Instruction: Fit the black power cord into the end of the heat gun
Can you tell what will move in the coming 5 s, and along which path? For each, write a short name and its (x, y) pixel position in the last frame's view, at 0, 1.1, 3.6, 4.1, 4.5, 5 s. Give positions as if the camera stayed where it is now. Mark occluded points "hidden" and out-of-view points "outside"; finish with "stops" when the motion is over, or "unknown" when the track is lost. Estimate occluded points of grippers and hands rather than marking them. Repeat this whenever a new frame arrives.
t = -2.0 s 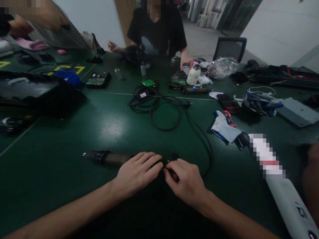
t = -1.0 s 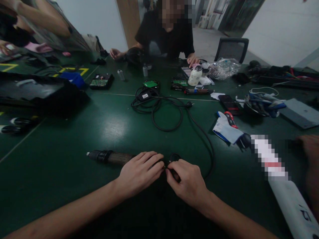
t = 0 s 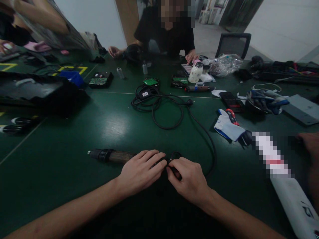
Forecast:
black and brown heat gun: (125, 158) (125, 158) (129, 164) (126, 160) stops

